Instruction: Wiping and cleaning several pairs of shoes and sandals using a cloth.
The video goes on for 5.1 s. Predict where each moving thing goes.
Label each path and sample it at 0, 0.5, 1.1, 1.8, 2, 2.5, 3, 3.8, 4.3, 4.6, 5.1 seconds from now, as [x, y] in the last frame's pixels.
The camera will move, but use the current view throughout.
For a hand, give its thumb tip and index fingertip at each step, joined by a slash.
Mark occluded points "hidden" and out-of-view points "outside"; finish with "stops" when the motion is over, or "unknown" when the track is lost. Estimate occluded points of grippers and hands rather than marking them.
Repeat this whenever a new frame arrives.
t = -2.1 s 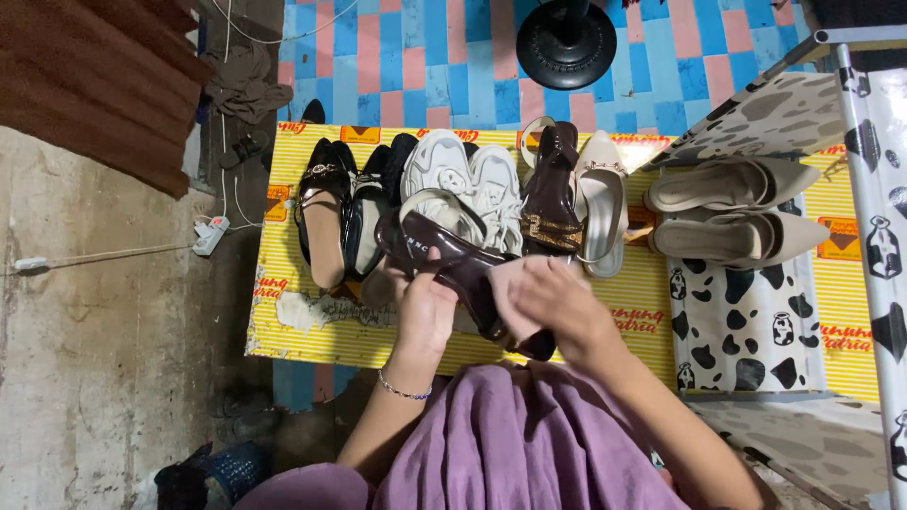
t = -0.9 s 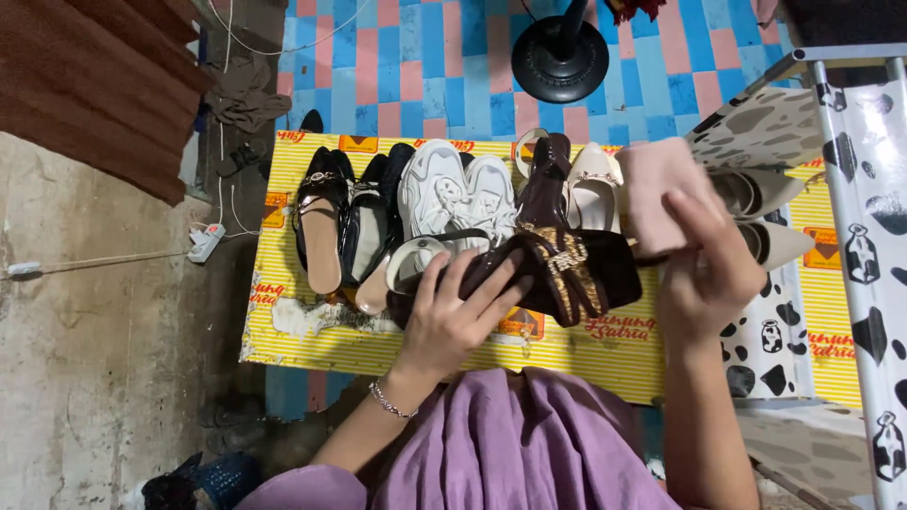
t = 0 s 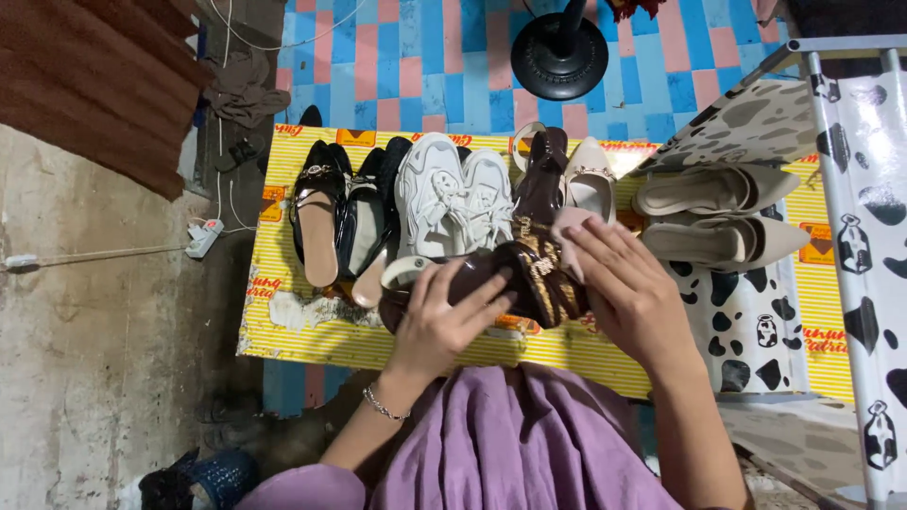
dark brown heeled sandal with gold straps: [490, 282] [471, 266] [489, 277] [490, 284] [491, 280] [496, 268] [497, 270] [486, 249] [542, 255] [592, 238] [531, 239]
pale pink cloth: [572, 238] [589, 254] [600, 264] [616, 270] [603, 271] [582, 266] [613, 271] [557, 284] [608, 274] [633, 277] [678, 261]
left hand: [482, 311]/[504, 294] [478, 293]/[478, 281] [498, 314]/[494, 311] [496, 317]/[494, 311] [496, 317]/[494, 309] [494, 306]/[498, 297] [498, 312]/[491, 310] [463, 288]/[485, 266] [538, 333]/[552, 291] [524, 349]/[571, 339] [516, 354]/[536, 346]
right hand: [594, 276]/[574, 245] [550, 291]/[524, 268] [550, 287]/[530, 254] [552, 282]/[531, 245] [553, 296]/[531, 267] [557, 302]/[540, 284] [575, 291]/[553, 273] [557, 304]/[556, 280] [595, 249]/[587, 228] [659, 204]/[635, 189] [718, 270]/[666, 219]

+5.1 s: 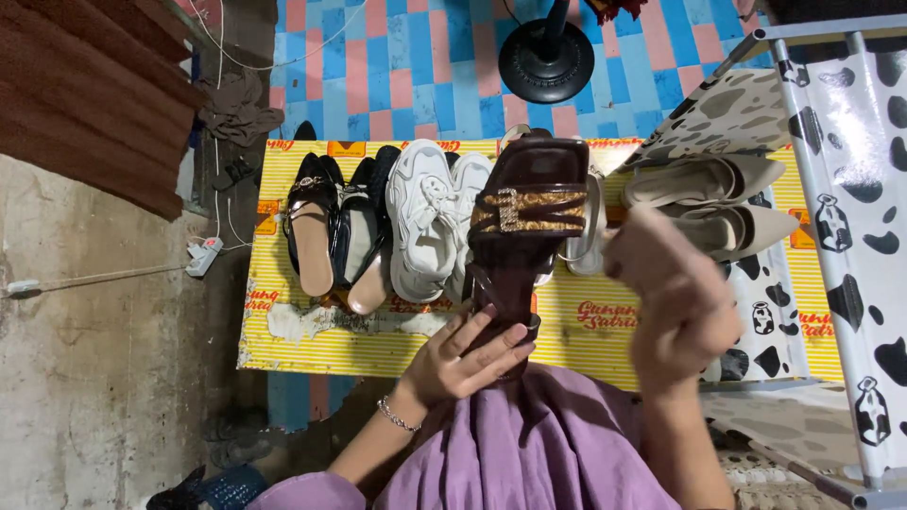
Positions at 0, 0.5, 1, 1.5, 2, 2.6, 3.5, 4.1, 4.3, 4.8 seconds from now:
dark brown heeled sandal with gold straps: [519, 241] [543, 237] [545, 241] [494, 244] [526, 247] [503, 308] [489, 312] [501, 302] stops
pale pink cloth: [652, 252] [531, 278] [562, 275] [547, 320] [576, 303] [698, 263] [563, 263] [595, 244] [571, 270] [609, 260]
left hand: [509, 354]/[528, 345] [520, 375]/[531, 369] [512, 380]/[520, 375] [491, 347]/[514, 332] [539, 381]/[564, 363] [474, 329]/[491, 284] [475, 339]/[480, 283] [475, 326]/[482, 280] [471, 322]/[477, 280] [490, 325]/[479, 282]
right hand: [688, 259]/[639, 213] [556, 297]/[536, 255] [535, 309]/[512, 281] [570, 319]/[537, 290] [540, 289]/[534, 280] [723, 227]/[759, 200] [552, 286]/[548, 264] [586, 274]/[576, 251] [563, 290]/[549, 270] [644, 228]/[629, 235]

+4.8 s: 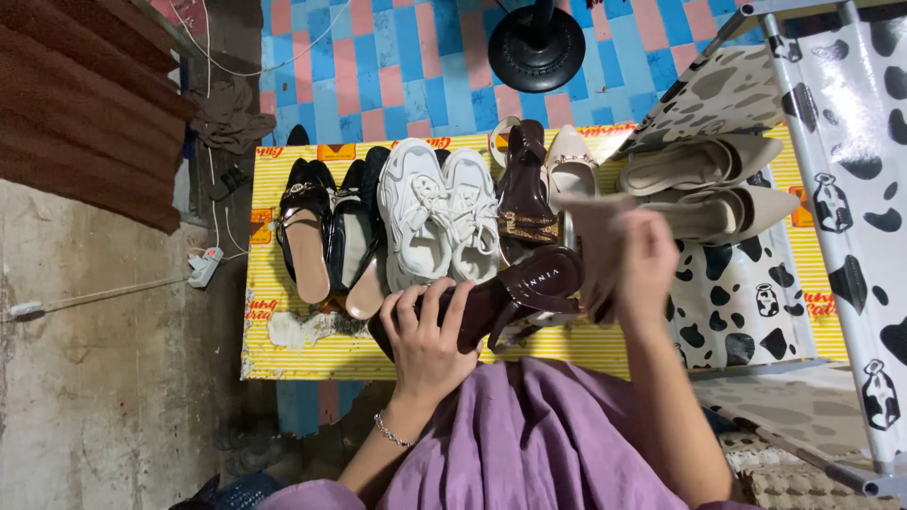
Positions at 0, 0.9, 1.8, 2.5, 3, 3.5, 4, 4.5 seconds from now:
dark brown heeled sandal with gold straps: [485, 303] [449, 290] [473, 293] [488, 264] [476, 273] [465, 295] [507, 312] [474, 272]
pale pink cloth: [598, 252] [530, 264] [564, 258] [530, 268] [624, 230] [553, 287] [562, 303] [549, 330]
left hand: [480, 325]/[465, 282] [461, 301]/[448, 276] [474, 320]/[459, 268] [484, 332]/[498, 319] [462, 315]/[468, 257] [456, 330]/[464, 275] [470, 314]/[503, 290] [507, 345]/[525, 322]
right hand: [631, 218]/[617, 225] [509, 289]/[486, 263] [554, 268]/[540, 255] [513, 304]/[491, 289] [629, 264]/[620, 232] [516, 323]/[483, 306] [546, 316]/[562, 314] [559, 309]/[531, 306]

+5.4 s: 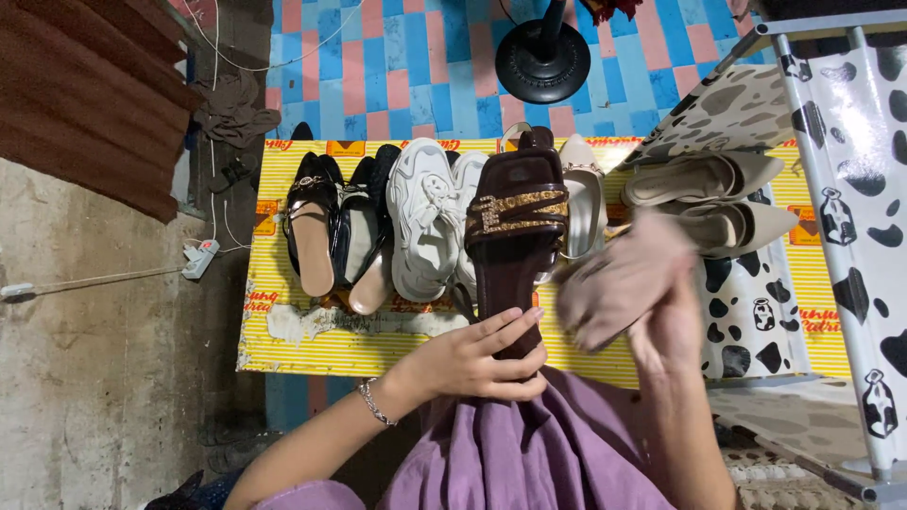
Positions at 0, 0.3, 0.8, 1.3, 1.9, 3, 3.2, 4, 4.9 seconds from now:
dark brown heeled sandal with gold straps: [510, 255] [529, 234] [516, 226] [512, 237] [508, 287] [515, 300] [526, 277] [616, 261] [743, 251]
pale pink cloth: [624, 280] [568, 272] [553, 245] [522, 260] [530, 225] [531, 238] [539, 219] [603, 344] [673, 322]
left hand: [522, 370]/[537, 374] [518, 377]/[536, 375] [520, 371]/[536, 371] [509, 368]/[523, 372] [521, 382]/[530, 389] [523, 389]/[537, 394] [524, 393]/[539, 397] [576, 378]/[598, 378] [667, 286]/[675, 237]
right hand: [663, 261]/[622, 247] [547, 308]/[521, 278] [545, 277]/[516, 249] [529, 288]/[502, 260] [574, 265]/[515, 247] [572, 253]/[525, 231] [578, 246]/[532, 219] [589, 302]/[584, 304] [704, 314]/[682, 302]

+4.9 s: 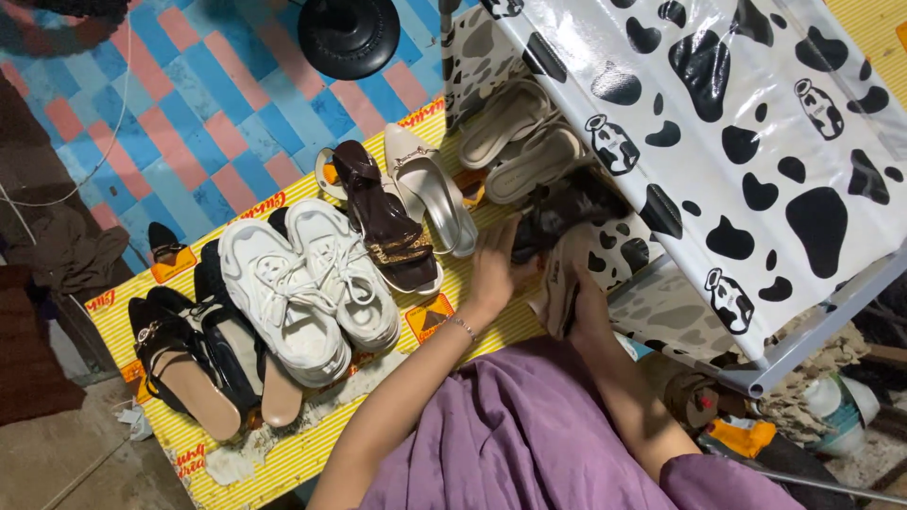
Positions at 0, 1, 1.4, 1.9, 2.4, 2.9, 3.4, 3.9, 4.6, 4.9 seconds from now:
dark brown heeled sandal with gold straps: [564, 217] [589, 209] [576, 249] stops
dark brown heeled sandal with gold straps: [385, 220] [385, 220] [356, 199] [418, 253] [448, 311] [439, 299] [412, 341] [411, 352] [387, 325] [406, 314]
pale pink cloth: [560, 280] [560, 290] [514, 297] [520, 275] [459, 372] [445, 288] [369, 357] [371, 384] [383, 317] [382, 296]
left hand: [534, 258]/[516, 212] [545, 247]/[552, 208] [455, 270]/[421, 231] [423, 302]/[395, 282] [366, 404]/[346, 359] [423, 474]/[392, 424] [387, 473]/[383, 437] [369, 482]/[375, 452] [367, 482]/[373, 450] [370, 466]/[378, 436]
right hand: [580, 262]/[560, 256] [576, 273]/[560, 266] [526, 286]/[516, 273] [531, 282]/[537, 248] [440, 445]/[476, 324] [429, 294]/[424, 265] [417, 352]/[382, 349] [383, 400]/[336, 402] [428, 357]/[375, 349] [434, 334]/[374, 324]

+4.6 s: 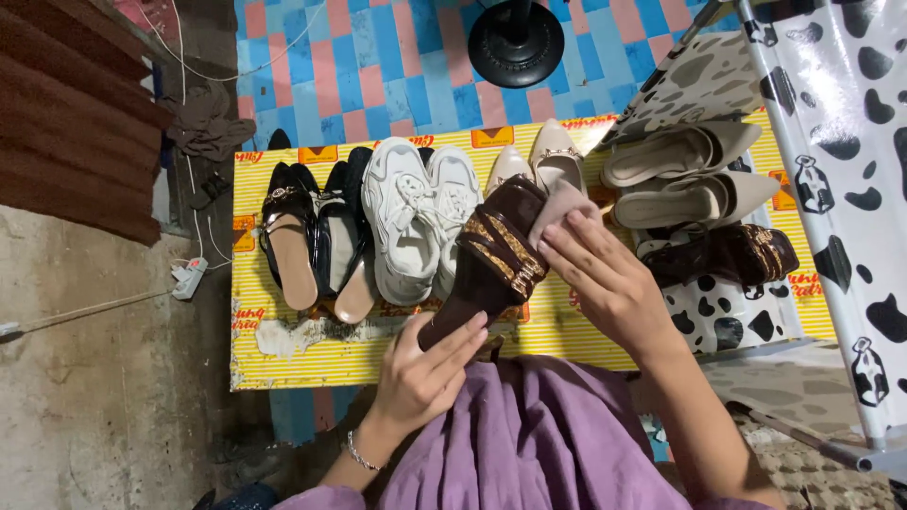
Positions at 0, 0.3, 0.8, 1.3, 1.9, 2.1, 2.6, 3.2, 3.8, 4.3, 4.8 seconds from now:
dark brown heeled sandal with gold straps: [490, 266] [511, 265] [491, 250] [489, 238] [497, 229] [499, 240] [529, 310] [476, 291] [469, 271] stops
pale pink cloth: [563, 217] [570, 199] [520, 286] [505, 284] [537, 319] [556, 293] [533, 262] [521, 269] [567, 254] [554, 270] [530, 267]
left hand: [464, 366]/[488, 336] [471, 353]/[496, 327] [464, 342]/[469, 326] [470, 350]/[476, 329] [503, 333]/[508, 310] [530, 360]/[512, 318] [475, 333]/[512, 299] [461, 323]/[459, 279] [414, 318]/[436, 287] [436, 312]/[432, 277] [458, 319]/[439, 287]
right hand: [580, 272]/[546, 240] [596, 254]/[554, 218] [504, 335]/[480, 288] [502, 320]/[476, 269] [539, 253]/[526, 225] [530, 260]/[529, 218] [545, 289]/[504, 266] [514, 306]/[487, 264] [604, 292]/[568, 242] [571, 283]/[551, 264] [489, 276]/[505, 231]

